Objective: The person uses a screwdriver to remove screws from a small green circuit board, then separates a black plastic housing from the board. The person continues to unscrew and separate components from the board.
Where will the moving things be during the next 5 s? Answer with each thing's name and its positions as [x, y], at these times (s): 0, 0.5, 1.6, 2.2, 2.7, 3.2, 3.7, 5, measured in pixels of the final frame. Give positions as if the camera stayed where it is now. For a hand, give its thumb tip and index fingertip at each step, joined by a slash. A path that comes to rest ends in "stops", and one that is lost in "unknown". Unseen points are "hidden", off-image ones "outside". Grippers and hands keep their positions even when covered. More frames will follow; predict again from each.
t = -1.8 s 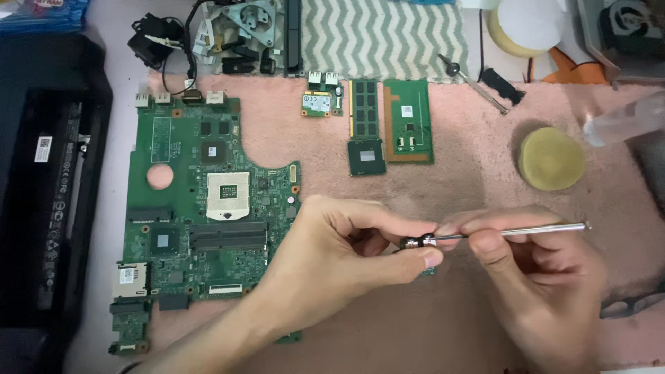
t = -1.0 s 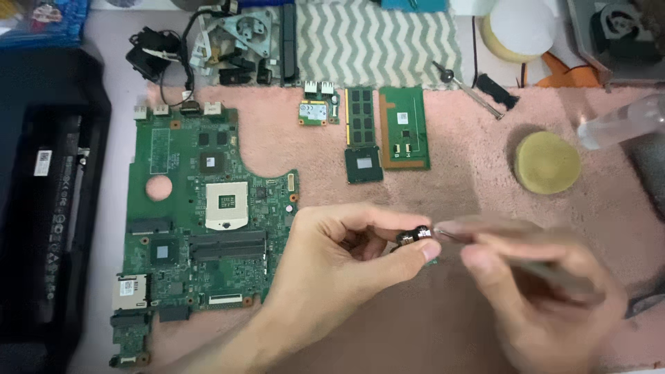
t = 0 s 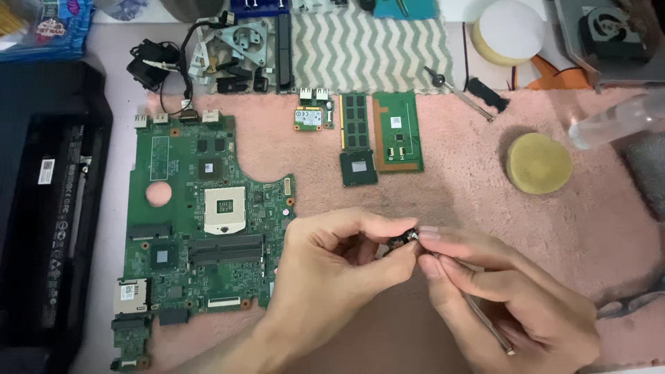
small green circuit board with audio jacks: [404, 239] [400, 244] [405, 249] [403, 246] [401, 246] [398, 241] [389, 230] [466, 296]
silver precision screwdriver: [464, 296] [469, 295] [475, 302] [466, 300] [464, 300] [466, 296] [467, 292] outside
left hand: [412, 248]/[415, 233] [415, 254]/[416, 232] [416, 258]/[421, 236] [414, 256]/[417, 235] [412, 254]/[419, 234] [407, 248]/[416, 229] [398, 243]/[407, 218] [480, 304]/[498, 282]
right hand: [426, 264]/[434, 264] [440, 271]/[442, 252] [428, 270]/[437, 270] [431, 281]/[433, 265] [452, 322]/[439, 266] [424, 266]/[431, 275] [431, 267]/[435, 273] [527, 350]/[519, 353]

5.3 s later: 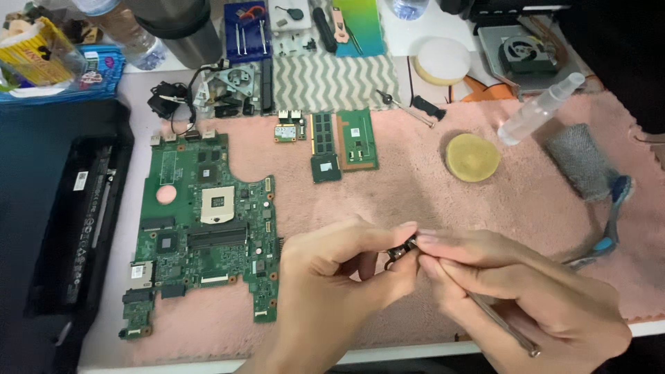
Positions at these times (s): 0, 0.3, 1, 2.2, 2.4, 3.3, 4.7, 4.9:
small green circuit board with audio jacks: [401, 249] [399, 247] [414, 238] [401, 253] [397, 254] [407, 239] [397, 245] [396, 246]
silver precision screwdriver: [475, 298] [468, 293] [516, 272] [477, 298] [470, 297] [470, 282] stops
left hand: [417, 258]/[416, 232] [413, 252]/[412, 227] [426, 247]/[420, 219] [418, 255]/[407, 232] [415, 244]/[406, 232] [400, 236]/[406, 229] [407, 239]/[409, 226] [407, 243]/[407, 228]
right hand: [424, 267]/[427, 266] [424, 268]/[423, 268] [460, 251]/[474, 259] [426, 271]/[433, 258] [423, 268]/[426, 257] [417, 256]/[415, 247] stops

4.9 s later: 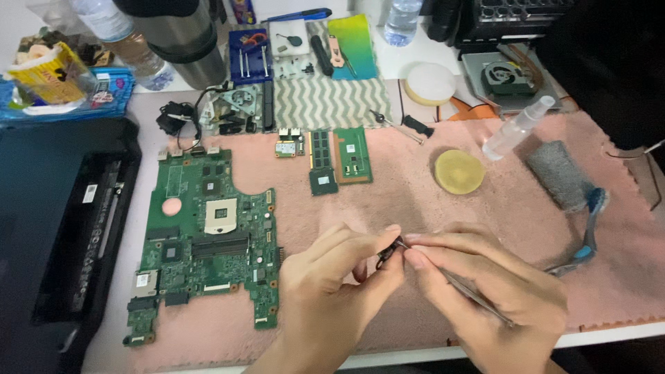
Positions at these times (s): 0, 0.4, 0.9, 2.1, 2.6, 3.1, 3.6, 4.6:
small green circuit board with audio jacks: [389, 252] [390, 254] [398, 261] [404, 260] [396, 241] [414, 256] [410, 257] [418, 249]
silver precision screwdriver: [455, 284] [458, 288] [472, 294] [486, 292] [501, 294] [510, 296] [489, 311] [477, 314]
left hand: [400, 250]/[399, 234] [399, 249]/[400, 236] [405, 252]/[405, 247] [377, 256]/[392, 240] [412, 256]/[406, 234] [415, 268]/[432, 242] [422, 269]/[420, 242] [416, 270]/[426, 227]
right hand: [412, 257]/[411, 252] [412, 262]/[413, 250] [421, 256]/[414, 249] [444, 264]/[442, 262] [458, 265]/[453, 263] [460, 266]/[459, 261] [432, 272]/[438, 266] [434, 277]/[430, 269]

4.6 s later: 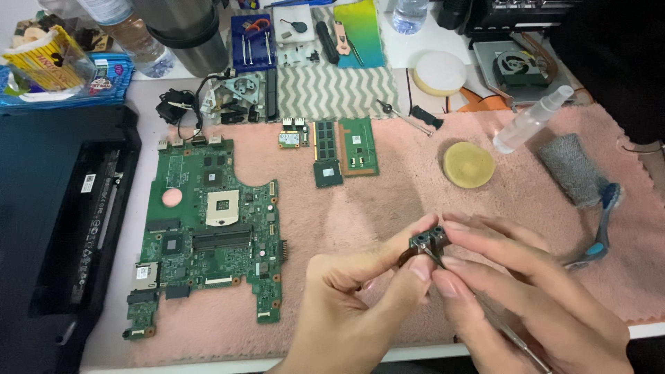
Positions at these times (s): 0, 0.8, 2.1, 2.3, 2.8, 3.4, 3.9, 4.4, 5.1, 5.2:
small green circuit board with audio jacks: [427, 244] [424, 240] [416, 233] [414, 231] [419, 235] [416, 233] [417, 231] [417, 228] [412, 230] [411, 231]
silver precision screwdriver: [489, 313] [487, 310] [473, 287] [478, 295] [473, 293] [472, 291] [474, 281] [466, 286] [458, 288] [458, 288]
left hand: [424, 266]/[435, 222] [426, 262]/[427, 218] [411, 253]/[415, 217] [413, 250]/[422, 216] [414, 250]/[427, 220] [412, 249]/[425, 219] [410, 242]/[424, 212] [410, 244]/[428, 212] [404, 252]/[416, 208] [402, 252]/[415, 209]
right hand: [444, 274]/[439, 265] [431, 260]/[437, 251] [428, 244]/[436, 235] [429, 248]/[439, 242] [430, 246]/[438, 242] [427, 250]/[433, 241] [435, 243]/[433, 236] [424, 248]/[435, 236] [421, 249]/[424, 239] [418, 249]/[422, 241]

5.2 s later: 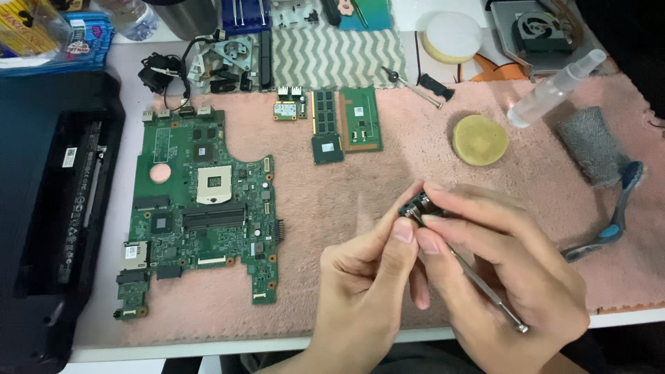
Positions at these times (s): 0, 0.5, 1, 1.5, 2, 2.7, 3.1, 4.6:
small green circuit board with audio jacks: [419, 209] [417, 207] [421, 208] [424, 218] [423, 206] [442, 216] [441, 217] [425, 208]
silver precision screwdriver: [470, 271] [471, 269] [473, 270] [507, 242] [533, 223] [523, 253] [521, 260] [500, 241]
left hand: [408, 231]/[423, 185] [407, 231]/[420, 185] [412, 230]/[427, 187] [410, 222]/[427, 187] [415, 221]/[426, 182] [433, 254]/[423, 217] [428, 251]/[416, 224] [419, 235]/[410, 223]
right hand: [426, 229]/[431, 220] [424, 234]/[425, 220] [427, 234]/[428, 222] [445, 221]/[437, 213] [479, 222]/[481, 194] [467, 262]/[518, 253] [460, 263]/[506, 273] [452, 243]/[511, 257]

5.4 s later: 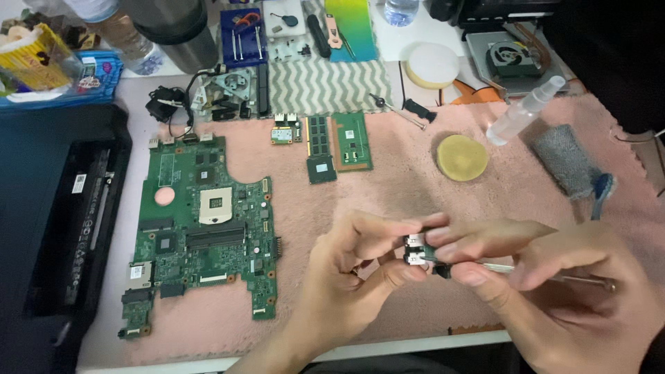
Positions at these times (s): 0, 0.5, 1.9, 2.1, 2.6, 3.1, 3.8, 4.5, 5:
small green circuit board with audio jacks: [424, 250] [425, 261] [403, 219] [404, 219] [410, 215] [426, 197] [426, 239] [416, 231] [419, 237]
silver precision screwdriver: [511, 270] [517, 285] [495, 253] [480, 254] [481, 247] [500, 233] [489, 271] [497, 244] [583, 215]
left hand: [424, 272]/[411, 237] [423, 280]/[413, 249] [398, 239]/[382, 210] [393, 238]/[383, 211] [399, 232]/[394, 199] [362, 195]/[372, 201] [434, 279]/[437, 216] [420, 271]/[411, 213] [415, 274]/[409, 220]
right hand: [463, 273]/[520, 284] [472, 284]/[532, 300] [431, 250]/[412, 200] [425, 249]/[412, 199] [427, 242]/[418, 205] [438, 231]/[440, 189] [436, 266]/[431, 238] [484, 238]/[455, 198] [613, 217]/[559, 249]

